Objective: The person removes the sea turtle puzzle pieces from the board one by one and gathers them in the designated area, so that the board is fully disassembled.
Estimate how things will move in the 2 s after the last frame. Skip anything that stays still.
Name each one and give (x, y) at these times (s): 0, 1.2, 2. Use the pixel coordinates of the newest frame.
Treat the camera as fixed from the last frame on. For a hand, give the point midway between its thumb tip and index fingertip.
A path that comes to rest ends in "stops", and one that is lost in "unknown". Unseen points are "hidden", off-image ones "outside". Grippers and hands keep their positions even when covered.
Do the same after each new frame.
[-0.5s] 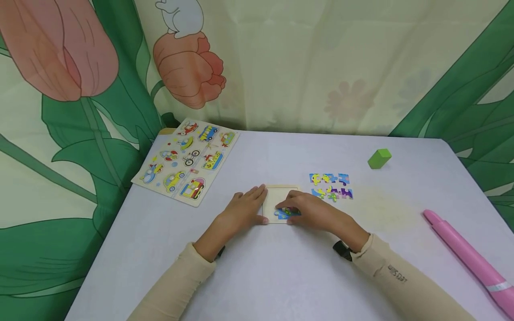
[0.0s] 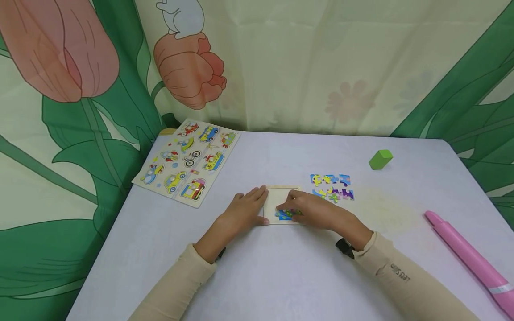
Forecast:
blue sea turtle puzzle piece: (285, 214) (341, 211) hidden
right hand: (288, 216) (345, 213) unknown

